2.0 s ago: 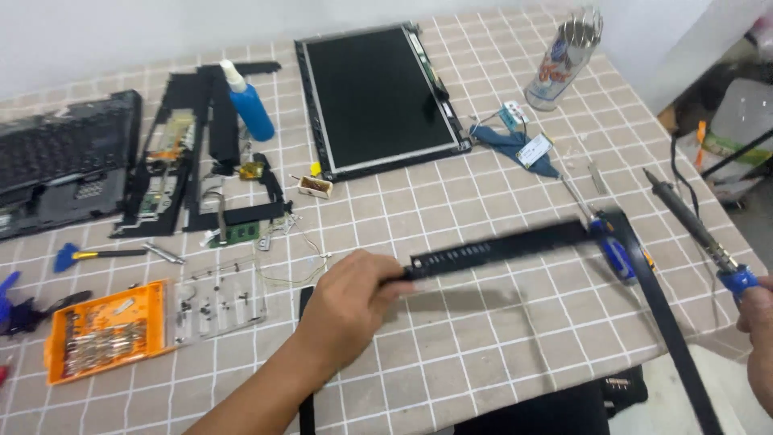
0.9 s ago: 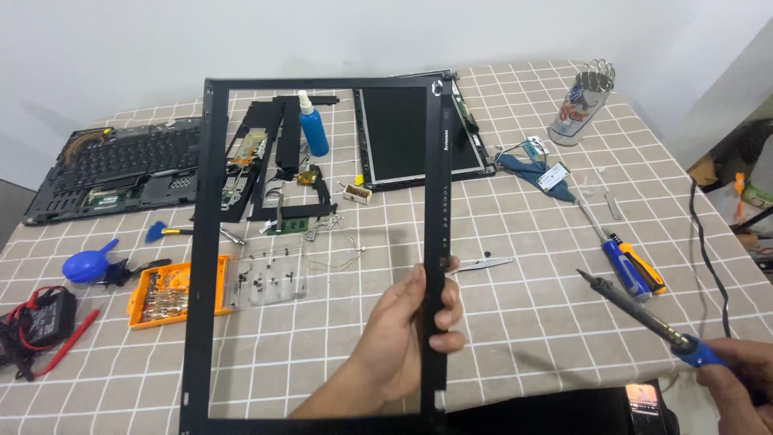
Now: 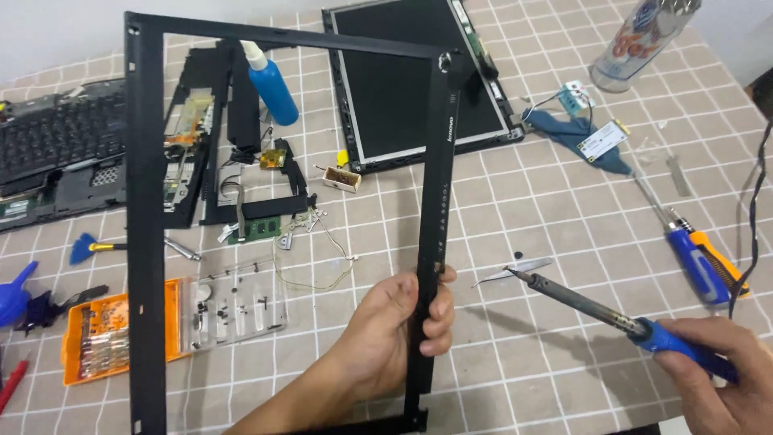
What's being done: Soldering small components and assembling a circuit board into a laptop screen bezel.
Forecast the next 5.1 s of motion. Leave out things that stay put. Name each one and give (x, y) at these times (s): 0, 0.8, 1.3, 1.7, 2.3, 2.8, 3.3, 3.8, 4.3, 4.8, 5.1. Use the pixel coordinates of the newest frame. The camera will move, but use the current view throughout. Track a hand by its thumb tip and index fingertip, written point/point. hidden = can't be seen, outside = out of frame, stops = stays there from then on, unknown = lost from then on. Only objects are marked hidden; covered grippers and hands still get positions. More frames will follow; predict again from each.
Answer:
black laptop screen bezel: (431, 242) (441, 252) (447, 255) (448, 255) (448, 255) (449, 255) (449, 256) (449, 257) (450, 257) (450, 258) (432, 248)
blue-handled soldering iron: (628, 325) (608, 326) (593, 313) (591, 309) (589, 307) (589, 307) (589, 308) (591, 309) (592, 311) (592, 313) (676, 284)
left hand: (417, 279)/(453, 278) (427, 281)/(456, 289) (432, 283)/(461, 291) (433, 283)/(462, 291) (434, 285)/(463, 293) (435, 285)/(464, 292) (435, 287)/(464, 296) (435, 287)/(463, 296) (436, 287)/(464, 296) (434, 287)/(464, 297) (417, 279)/(448, 287)
right hand: (661, 350)/(669, 325) (645, 352)/(653, 316) (634, 353)/(640, 298) (634, 343)/(638, 292) (630, 341)/(636, 292) (631, 342)/(634, 292) (633, 341)/(636, 292) (635, 340)/(638, 295) (636, 345)/(640, 294) (636, 350)/(637, 297) (726, 315)/(727, 291)

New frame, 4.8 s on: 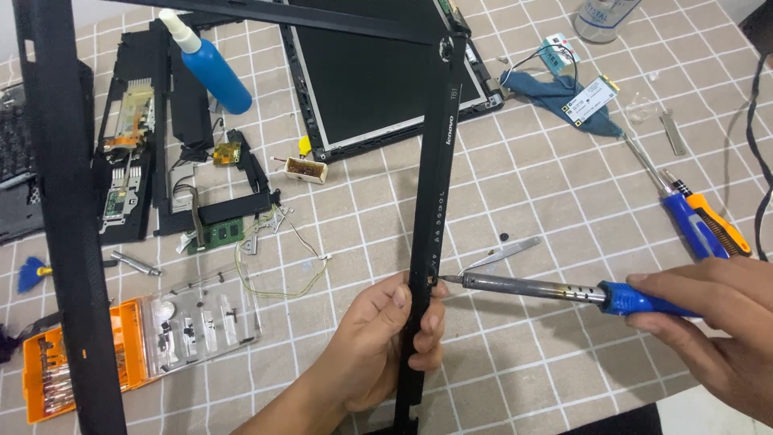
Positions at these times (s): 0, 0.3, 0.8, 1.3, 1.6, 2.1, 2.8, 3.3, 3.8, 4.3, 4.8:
black laptop screen bezel: (425, 251) (405, 242) (398, 234) (382, 227) (379, 229) (394, 229) (391, 240) (402, 237) (471, 287) (498, 292) (516, 292)
blue-handled soldering iron: (585, 294) (671, 251) (716, 256) (657, 270) (666, 266) (687, 263) (638, 327) outside outside outside (761, 226)
small round black component: (504, 237) (504, 237) (504, 237) (504, 237) (504, 237) (504, 237) (504, 237) (504, 237) (504, 237) (504, 237) (519, 246)
left hand: (409, 287)/(445, 292) (389, 280)/(427, 283) (385, 274)/(419, 279) (369, 265)/(411, 260) (365, 265)/(408, 256) (378, 271)/(411, 261) (373, 272)/(405, 263) (379, 275)/(391, 258) (443, 310)/(435, 276) (474, 313)/(464, 283) (503, 240)/(512, 235)
right hand: (632, 331)/(632, 274) (726, 281)/(726, 254) (764, 292)/outside (694, 304)/(706, 278) (691, 299)/(712, 276) (707, 298)/(736, 278) (689, 374)/(706, 325) outside outside outside outside

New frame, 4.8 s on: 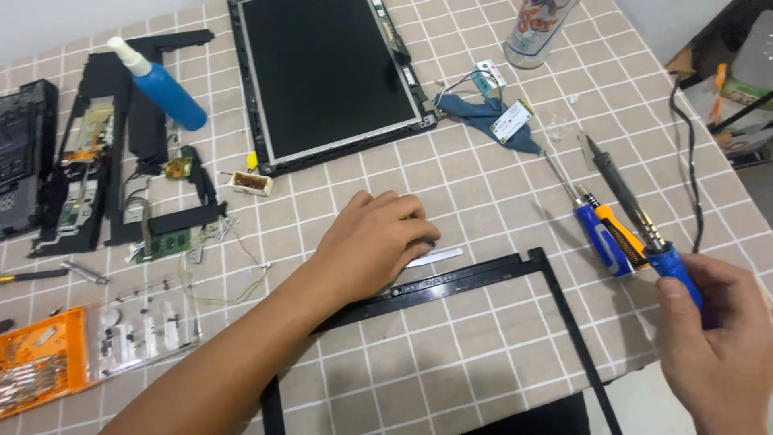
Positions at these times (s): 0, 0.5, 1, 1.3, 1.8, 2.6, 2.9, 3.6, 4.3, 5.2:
blue-handled soldering iron: (650, 233) (639, 246) (632, 249) (628, 252) (626, 254) (628, 256) (629, 256) (612, 312) (564, 323) (579, 314)
small round black component: (434, 254) (442, 264) (425, 280) (421, 289) (414, 287) (395, 283) (394, 286) (391, 284) (383, 290) hidden
left hand: (426, 247)/(437, 242) (442, 270)/(441, 261) (431, 288)/(419, 254) (428, 299)/(414, 254) (411, 293)/(406, 251) (387, 286)/(391, 238) (387, 291)/(389, 240) (390, 292)/(390, 265) (376, 292)/(383, 289) (387, 286)/(387, 282)
right hand: (666, 280)/(684, 260) (656, 285)/(674, 268) (649, 291)/(665, 269) (647, 295)/(666, 272) (646, 297)/(664, 274) (651, 298)/(662, 276) (647, 300)/(665, 276) (634, 338)/(641, 309) (592, 353)/(595, 314) (605, 348)/(619, 309)

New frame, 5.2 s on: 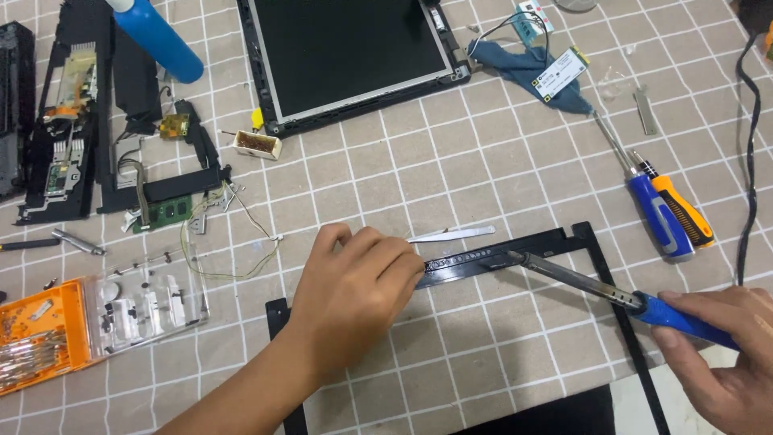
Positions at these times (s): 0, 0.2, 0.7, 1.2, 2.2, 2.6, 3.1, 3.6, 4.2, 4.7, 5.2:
blue-handled soldering iron: (622, 297) (623, 298) (627, 296) (630, 301) (627, 303) (625, 303) (620, 301) (624, 299) (656, 289) (703, 300) (711, 289)
small round black component: hidden hidden hidden hidden (426, 268) (424, 267) (422, 267) (419, 266) (425, 269) (430, 271) (460, 351)
left hand: (417, 266)/(418, 261) (419, 265)/(416, 269) (422, 268)/(423, 275) (426, 268)/(419, 274) (423, 279)/(421, 276) (421, 277)/(423, 278) (416, 276)/(426, 272) (409, 274)/(414, 265) (420, 264)/(426, 269) (432, 274)/(429, 262) (456, 363)/(459, 327)
right hand: (651, 335)/(670, 293) (655, 335)/(672, 296) (660, 333)/(678, 293) (660, 337)/(679, 297) (656, 341)/(675, 297) (657, 335)/(674, 298) (653, 337)/(670, 293) (660, 339)/(677, 295) (689, 326)/(707, 287) (732, 335)/(751, 304) (741, 317)/(756, 290)

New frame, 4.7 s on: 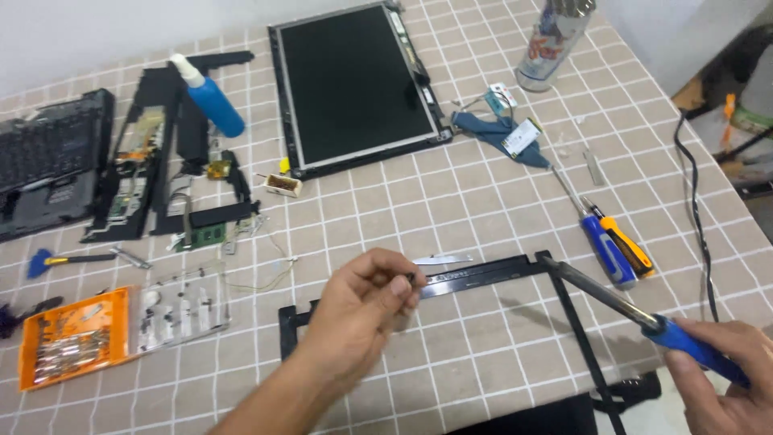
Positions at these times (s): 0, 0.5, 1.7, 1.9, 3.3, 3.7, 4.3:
blue-handled soldering iron: (644, 319) (655, 313) (615, 362) (608, 366) (583, 366) stops
small round black component: (409, 279) (423, 326) (425, 345) (430, 348) (443, 352) stops
left hand: (411, 282)/(409, 272) (419, 334)/(422, 308) (425, 356)/(397, 331) (428, 356)/(396, 327) (442, 363)/(401, 328) stops
right hand: (669, 349)/(681, 322) (680, 336)/(690, 312) (649, 387)/(653, 347) (643, 395)/(645, 347) (618, 403)/(615, 350) stops

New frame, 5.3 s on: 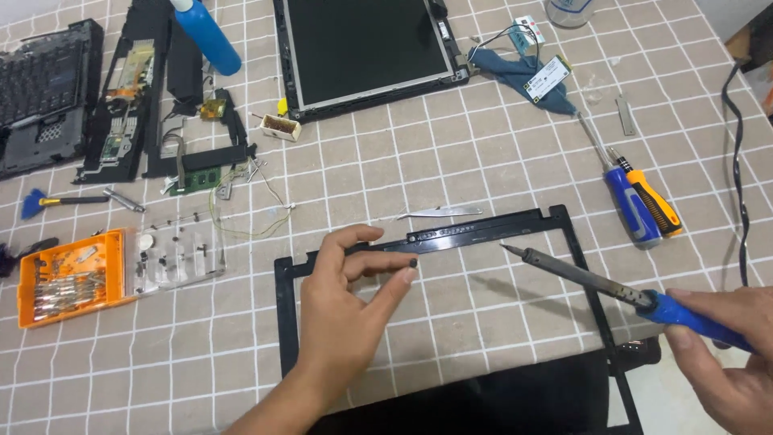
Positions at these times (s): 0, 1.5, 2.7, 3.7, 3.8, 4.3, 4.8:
blue-handled soldering iron: (630, 296) outside outside outside outside outside outside
small round black component: (413, 262) (414, 230) (404, 229) (404, 227) (405, 226) (376, 198) (377, 197)
left hand: (412, 271)/(383, 238) (408, 235)/(399, 207) (405, 229)/(388, 201) (404, 231)/(391, 200) (404, 230)/(390, 200) (374, 203)/(358, 176) (374, 204)/(361, 177)
right hand: (665, 330)/(678, 289) outside outside outside outside outside outside

